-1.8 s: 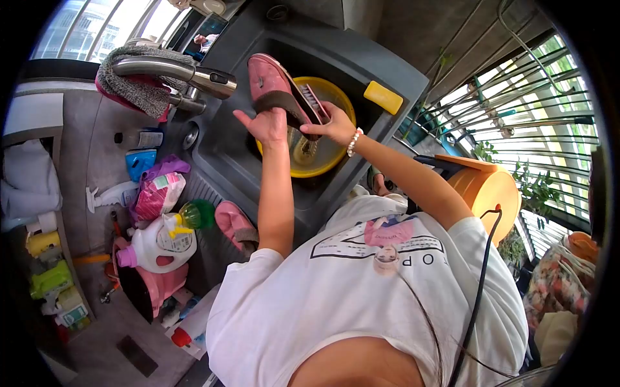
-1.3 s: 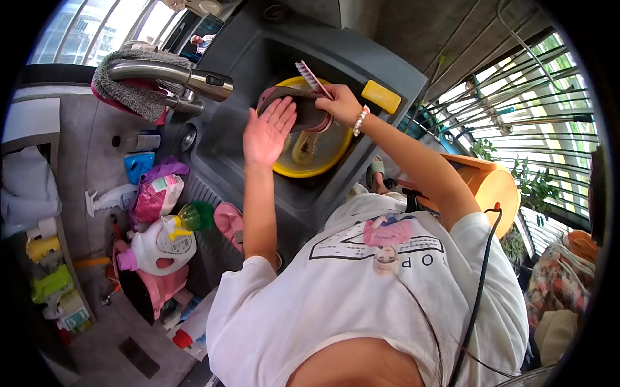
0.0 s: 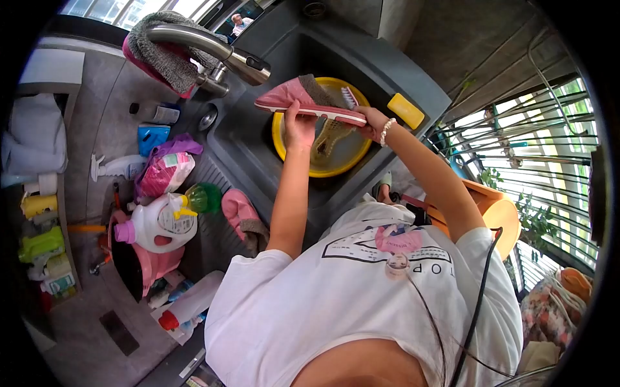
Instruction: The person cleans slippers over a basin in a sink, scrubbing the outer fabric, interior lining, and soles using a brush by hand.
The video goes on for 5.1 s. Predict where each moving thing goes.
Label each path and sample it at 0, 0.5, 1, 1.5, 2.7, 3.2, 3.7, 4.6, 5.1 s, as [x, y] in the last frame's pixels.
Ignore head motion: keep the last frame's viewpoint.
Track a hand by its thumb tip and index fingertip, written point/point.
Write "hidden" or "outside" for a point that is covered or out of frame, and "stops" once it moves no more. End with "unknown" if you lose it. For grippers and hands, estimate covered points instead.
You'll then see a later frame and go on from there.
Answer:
pink slipper with brown lining: [308, 104] [304, 120] [311, 118] [309, 116] [305, 114] [317, 122] [337, 141] [306, 147] [299, 145]
pink scrub brush: [351, 100] [312, 87] [296, 68] [305, 79] [343, 102] [345, 113] [338, 122] [278, 172] [348, 123]
left hand: [293, 104]/[299, 96] [289, 106]/[295, 90] [276, 91]/[294, 72] [270, 96]/[297, 74] [270, 91]/[317, 80] [281, 105]/[303, 105] [330, 125]/[343, 128] [282, 167]/[291, 151] [287, 169]/[294, 150]
right hand: [353, 106]/[348, 119] [330, 107]/[312, 88] [316, 89]/[297, 66] [321, 100]/[300, 79] [349, 125]/[343, 101] [338, 136]/[340, 134] [340, 145]/[348, 138] [289, 178]/[289, 163] [357, 128]/[354, 136]

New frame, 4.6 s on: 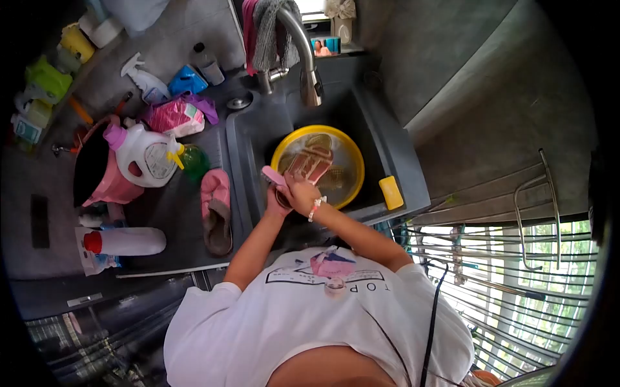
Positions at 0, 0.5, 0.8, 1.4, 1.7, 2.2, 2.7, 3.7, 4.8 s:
pink slipper with brown lining: [303, 174] [300, 169] [302, 174] [298, 189] stops
pink scrub brush: [275, 178] [347, 175] [363, 183] [403, 183] [392, 183] [393, 189] [397, 197] [351, 182] hidden
left hand: [276, 178]/[291, 170] [280, 181]/[293, 171] [285, 182]/[295, 175] [284, 192]/[291, 186] [287, 196]/[294, 189] [289, 195]/[297, 188] [287, 195]/[294, 188] [291, 193]/[299, 188] [283, 195]/[292, 190]
right hand: [281, 187]/[287, 176] [352, 182]/[345, 186] [369, 189]/[364, 193] [404, 192]/[404, 179] [399, 202]/[392, 183] [402, 207]/[395, 188] [405, 210]/[397, 190] [360, 186]/[355, 185] [338, 175]/[338, 173]

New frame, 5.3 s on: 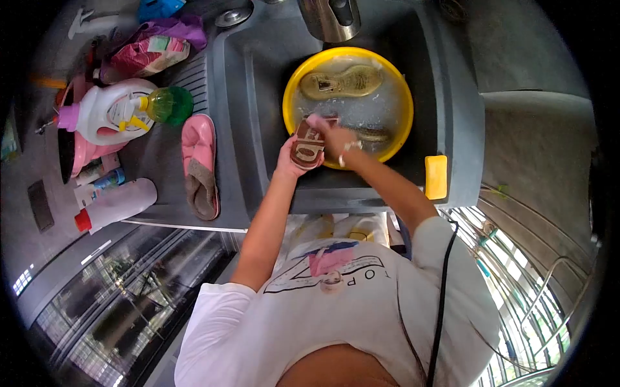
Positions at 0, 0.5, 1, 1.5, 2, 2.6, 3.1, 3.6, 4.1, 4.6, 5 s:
pink slipper with brown lining: [310, 143] [315, 142] [315, 144] [313, 141] [312, 138] [316, 129] [319, 124] stops
pink scrub brush: [318, 124] [308, 142] [308, 154] [301, 152] [323, 140] [304, 132] [306, 136] [354, 130] [357, 132] [309, 140] [308, 138]
left hand: [297, 137]/[309, 131] [299, 140]/[311, 135] [299, 138]/[314, 132] [294, 138]/[309, 133] [292, 134]/[308, 128] [296, 133]/[316, 129] [300, 130]/[319, 127] [302, 125]/[322, 124] [299, 122]/[321, 120] [298, 125]/[318, 122] [295, 127]/[313, 123]
right hand: [324, 136]/[319, 124] [316, 148]/[323, 142] [321, 164]/[318, 150] [313, 164]/[306, 151] [329, 161]/[318, 148] [309, 140]/[302, 126] [313, 144]/[312, 135] [354, 136]/[354, 128] [354, 134]/[354, 131] [309, 145]/[308, 137] [314, 142]/[314, 133]

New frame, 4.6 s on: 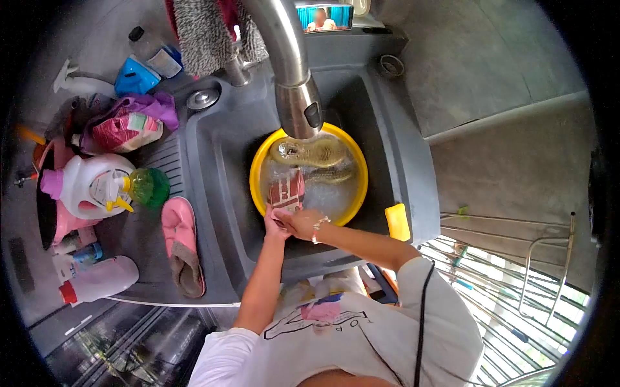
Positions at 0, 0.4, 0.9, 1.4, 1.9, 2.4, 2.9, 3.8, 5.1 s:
pink slipper with brown lining: [286, 194] [284, 198] [285, 201] [287, 197] [287, 191] [286, 189] [285, 190] [285, 210] [293, 193]
pink scrub brush: [280, 215] [278, 212] [282, 215] [281, 223] [281, 206] [276, 201] [282, 197] hidden hidden
left hand: [266, 201]/[284, 196] [264, 204]/[280, 197] [265, 201]/[284, 197] [264, 202]/[283, 193] [269, 202]/[286, 195] [269, 201]/[283, 194] [263, 199]/[280, 191] [273, 209]/[290, 208] [302, 199]/[301, 194]
right hand: [281, 220]/[279, 212] [284, 216]/[282, 207] [285, 217]/[282, 208] [284, 227]/[285, 223] [284, 215]/[285, 207] [282, 212]/[279, 202] [285, 209]/[285, 198] [292, 188]/[290, 183] [321, 189]/[322, 188]

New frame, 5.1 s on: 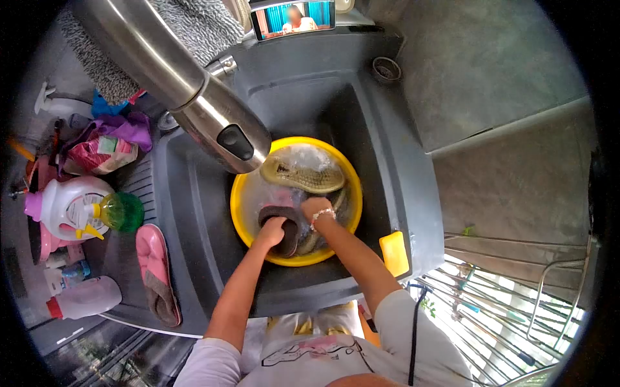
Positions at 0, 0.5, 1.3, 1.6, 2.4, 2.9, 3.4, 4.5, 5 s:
pink slipper with brown lining: [278, 219] [275, 209] [271, 201] [270, 201] [297, 188] [296, 184] [288, 188] [276, 192] [281, 191]
pink scrub brush: hidden hidden hidden [295, 207] [315, 161] [284, 184] [302, 191] [283, 191] [276, 185]
left hand: [288, 226]/[288, 219] [283, 214]/[281, 213] [277, 214]/[276, 213] [282, 208]/[276, 194] [313, 173]/[315, 159] [303, 208]/[305, 191] [295, 198]/[297, 185] [269, 178]/[278, 166] [272, 182]/[282, 170]
right hand: [310, 213]/[311, 212] [307, 215]/[309, 216] [301, 216]/[304, 218] [299, 211]/[298, 202] [316, 174]/[318, 159] [294, 196]/[291, 180] [306, 204]/[305, 187] [287, 203]/[285, 184] [286, 198]/[286, 184]

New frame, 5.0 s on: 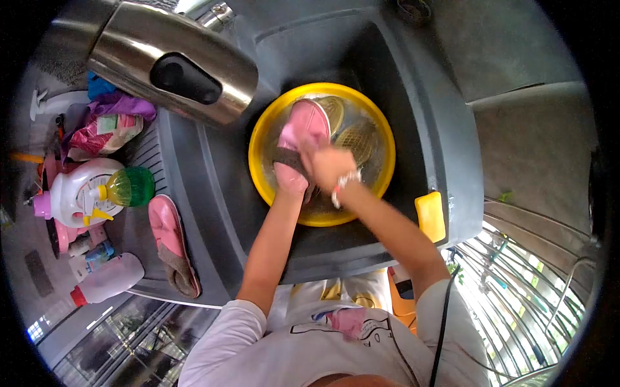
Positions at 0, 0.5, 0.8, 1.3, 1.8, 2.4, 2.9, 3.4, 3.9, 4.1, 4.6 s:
pink scrub brush: [294, 136] [313, 103] [313, 120] [312, 92] [313, 119] [316, 133] [330, 109] [311, 144] [323, 127] [291, 153] [330, 112]
left hand: [290, 134]/[300, 120] [295, 121]/[309, 104] [289, 123]/[305, 105] [288, 116]/[306, 98] [299, 122]/[316, 103] [319, 148]/[314, 133] [321, 160]/[311, 140] [322, 160]/[316, 137] [325, 156]/[317, 133] [319, 151]/[310, 128] [331, 139]/[323, 114]
right hand: [307, 151]/[306, 135] [317, 129]/[317, 109] [323, 139]/[323, 116] [325, 124]/[321, 97] [331, 147]/[322, 118] [325, 153]/[321, 130] [340, 145]/[335, 125] [335, 161]/[330, 123] [330, 155]/[324, 129] [310, 176]/[306, 161] [331, 140]/[333, 119]

